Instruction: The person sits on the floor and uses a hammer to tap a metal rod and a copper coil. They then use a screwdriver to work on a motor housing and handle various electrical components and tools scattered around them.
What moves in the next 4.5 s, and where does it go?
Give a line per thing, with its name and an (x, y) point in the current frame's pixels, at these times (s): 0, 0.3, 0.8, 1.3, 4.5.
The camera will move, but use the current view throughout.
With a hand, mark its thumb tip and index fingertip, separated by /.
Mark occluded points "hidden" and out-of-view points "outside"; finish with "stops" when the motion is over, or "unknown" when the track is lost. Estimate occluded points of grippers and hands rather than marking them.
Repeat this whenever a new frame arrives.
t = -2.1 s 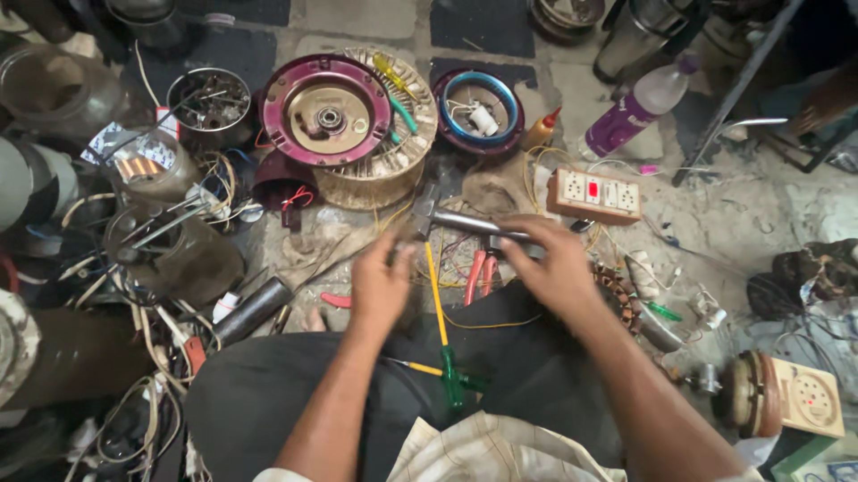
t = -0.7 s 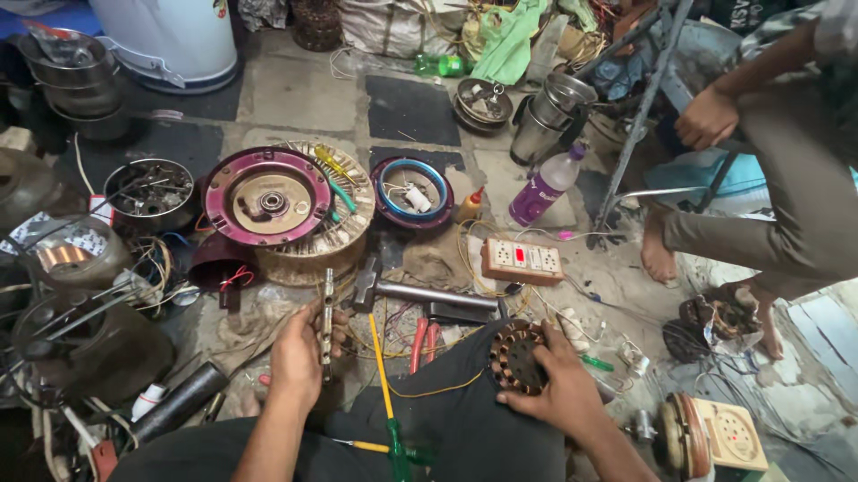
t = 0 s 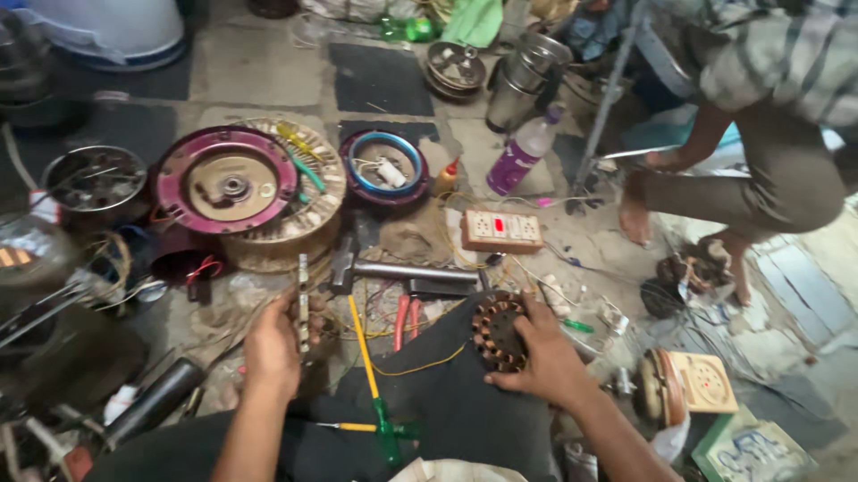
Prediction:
metal motor shaft: (303, 308) (303, 303) (302, 305) (305, 306) outside
copper coil stator: (501, 332) (501, 331) (503, 330) (502, 331) (472, 317)
left hand: (280, 297)/(306, 289) (279, 295)/(307, 284) (278, 298)/(305, 287) (281, 297)/(310, 284) (359, 471)/outside
right hand: (492, 382)/(510, 323) (492, 379)/(512, 320) (492, 377)/(515, 320) (492, 377)/(512, 323) (497, 179)/(499, 172)

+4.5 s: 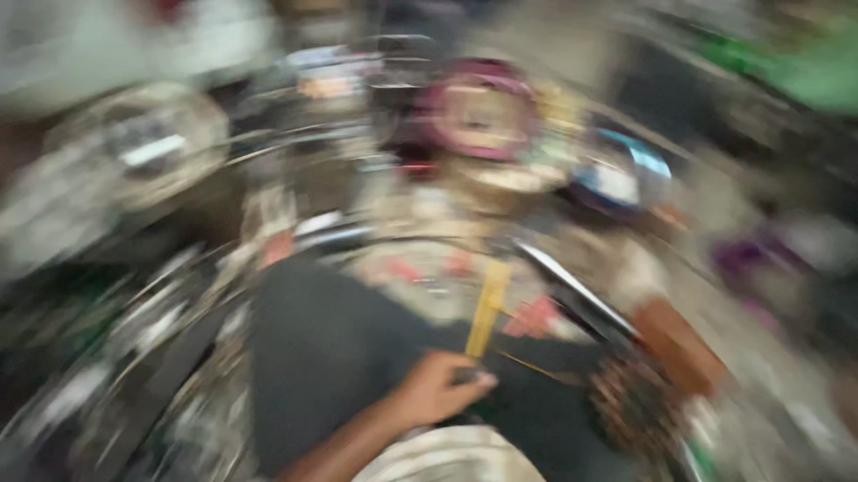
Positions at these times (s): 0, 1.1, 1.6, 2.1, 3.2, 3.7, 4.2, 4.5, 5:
metal motor shaft: (466, 376) (512, 321) (515, 325) (491, 331) hidden hidden hidden hidden (535, 217)
left hand: (485, 383)/(469, 386) (534, 338)/(516, 342) (534, 341)/(509, 343) (521, 340)/(503, 340) unknown
right hand: outside outside outside outside outside outside outside outside (677, 288)/(663, 284)

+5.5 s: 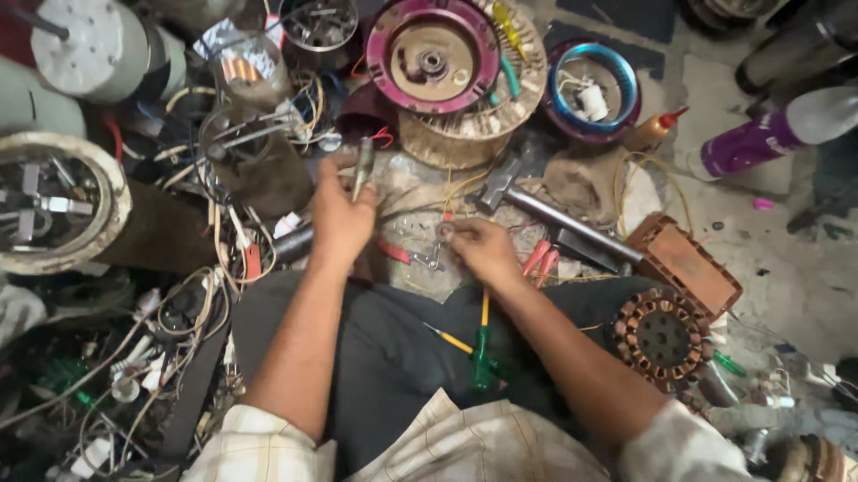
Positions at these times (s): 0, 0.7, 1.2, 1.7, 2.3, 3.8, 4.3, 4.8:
steel hammer: (552, 216) (552, 216) (552, 216) (552, 216) (552, 216) (518, 195) (465, 197) (475, 192)
metal motor shaft: (363, 169) (346, 157) (379, 189) (395, 187) (397, 193) (404, 197) (396, 202) (401, 196)
small steel bearing: (445, 232) (409, 193) (405, 218) (405, 218) (405, 218) hidden hidden hidden
left hand: (370, 184)/(356, 161) (349, 168)/(343, 147) (390, 191)/(383, 182) (407, 198)/(394, 188) (407, 204)/(394, 197) (409, 214)/(401, 196) stops
right hand: (448, 235)/(450, 227) (418, 197)/(419, 187) (463, 243)/(467, 230) (479, 318)/(478, 301) (479, 315)/(478, 299) (504, 212)/(509, 186) (459, 212)/(456, 184) (472, 205)/(467, 172)

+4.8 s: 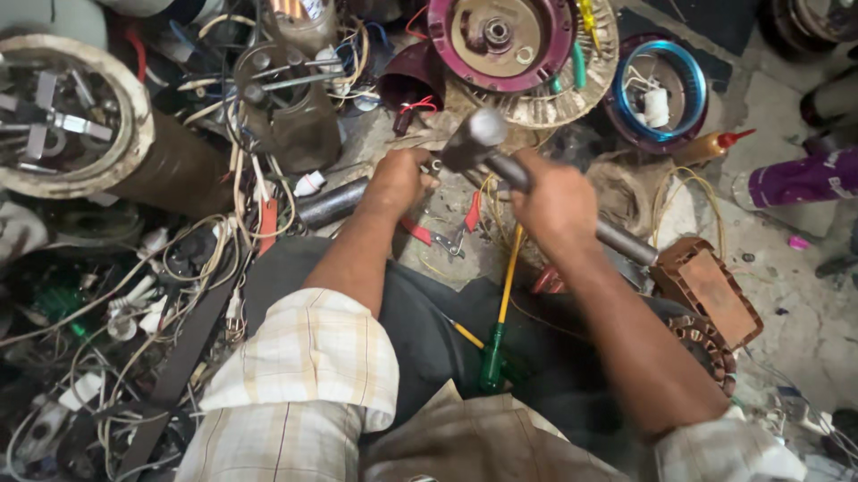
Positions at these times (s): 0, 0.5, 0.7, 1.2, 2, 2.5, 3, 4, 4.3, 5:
steel hammer: (523, 179) (525, 174) (546, 171) (537, 207) (598, 217) stops
metal motor shaft: (433, 167) (435, 170) (432, 161) (435, 129) (445, 124) (451, 122) (466, 135) (487, 136) (484, 138) (484, 142)
small steel bearing: hidden hidden hidden (466, 149) (479, 154) (484, 156) (504, 173) (518, 172) (515, 179) (512, 184)
left hand: (432, 185)/(430, 165) (426, 183)/(433, 166) (437, 172)/(426, 158) (408, 96)/(420, 105) (425, 94)/(436, 103) (429, 92)/(437, 97) (448, 104)/(455, 101) (472, 107)/(475, 102) (471, 106)/(467, 107) (472, 108)/(467, 107)
right hand: (515, 192)/(516, 156) (515, 183)/(519, 154) (531, 175)/(544, 155) (530, 229)/(542, 209) (463, 183)/(490, 135) (488, 156)/(478, 156) (485, 176)/(515, 143) (509, 174)/(523, 158) (544, 163)/(512, 162) (533, 182)/(517, 162)

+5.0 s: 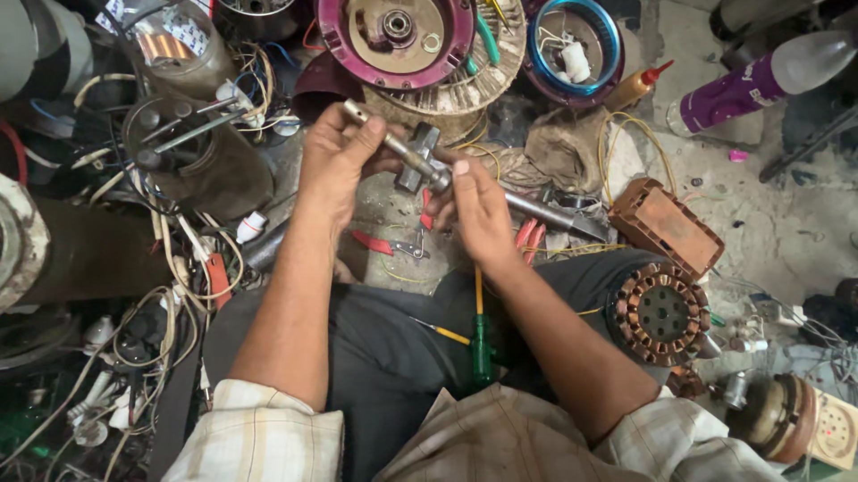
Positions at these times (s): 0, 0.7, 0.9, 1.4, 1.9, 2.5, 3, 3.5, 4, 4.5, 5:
metal motor shaft: (399, 147) (294, 165) (185, 135) (279, 141) (338, 157) (361, 162) (364, 163) (349, 152) (357, 153) (345, 157) (352, 159)
dark metal pipe: (265, 249) (265, 249) (265, 249) (210, 238) (388, 191) (561, 144) (409, 197) (416, 196) (462, 158) (592, 127) (394, 181)
small steel bearing: (440, 179) (335, 184) (328, 180) (307, 166) (353, 181) (375, 183) (372, 179) (397, 185) (373, 172) (358, 169) (370, 173)
left hand: (376, 118)/(372, 118) (209, 87)/(247, 133) (179, 87)/(224, 127) (228, 74)/(258, 119) (292, 70)/(313, 118) (327, 78)/(350, 133) (335, 80)/(352, 139) (278, 83)/(306, 118) (303, 78)/(336, 114) (283, 74)/(317, 126) (282, 75)/(313, 134)
right hand: (459, 173)/(440, 157) (464, 230)/(467, 212) (411, 231)/(408, 210) (281, 234)/(275, 209) (438, 218)/(468, 169) (509, 185)/(534, 161) (480, 228)/(486, 183) (432, 232)/(434, 203) (492, 190)/(524, 167) (532, 153)/(541, 136) (471, 221)/(484, 163)

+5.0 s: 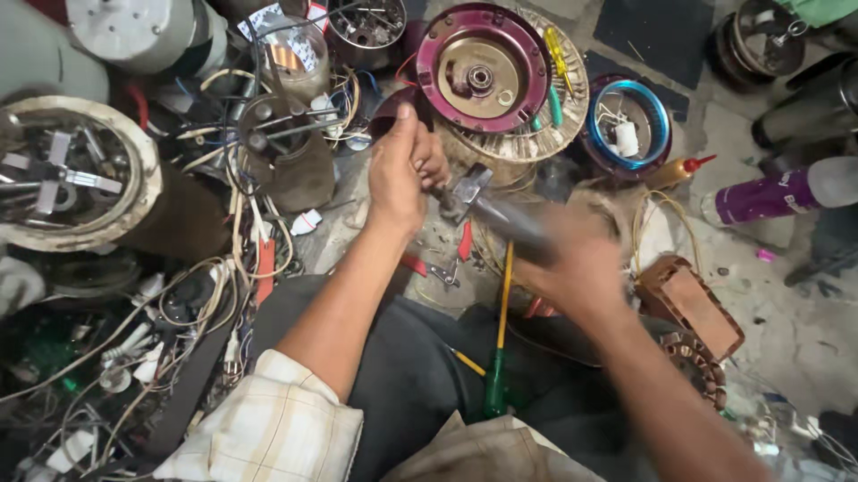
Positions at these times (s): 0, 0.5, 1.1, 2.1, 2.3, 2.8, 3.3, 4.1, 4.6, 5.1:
metal motor shaft: (438, 191) (443, 177) (436, 197) (418, 187) (426, 182) (432, 183) (450, 190) (500, 177) (517, 188) (516, 189)
dark metal pipe: (520, 228) (550, 264) (552, 247) (527, 254) (508, 284) (478, 268) (486, 271) (500, 277) stops
left hand: (401, 110)/(410, 163) (436, 120)/(443, 118) (421, 113)/(438, 152) (373, 110)/(392, 151) (349, 108)/(370, 143) (358, 118)/(376, 151) (375, 113)/(388, 154) (465, 155)/(481, 138) (480, 165)/(495, 167) (488, 171)/(496, 157)
right hand: (526, 270)/(552, 221) (524, 287)/(533, 274) (525, 275)/(557, 242) (519, 285)/(544, 254) (498, 304)/(526, 277) (480, 262)/(495, 230) (479, 229)/(492, 208) (549, 213)/(557, 197) (569, 216)/(577, 198) (565, 223)/(571, 208)

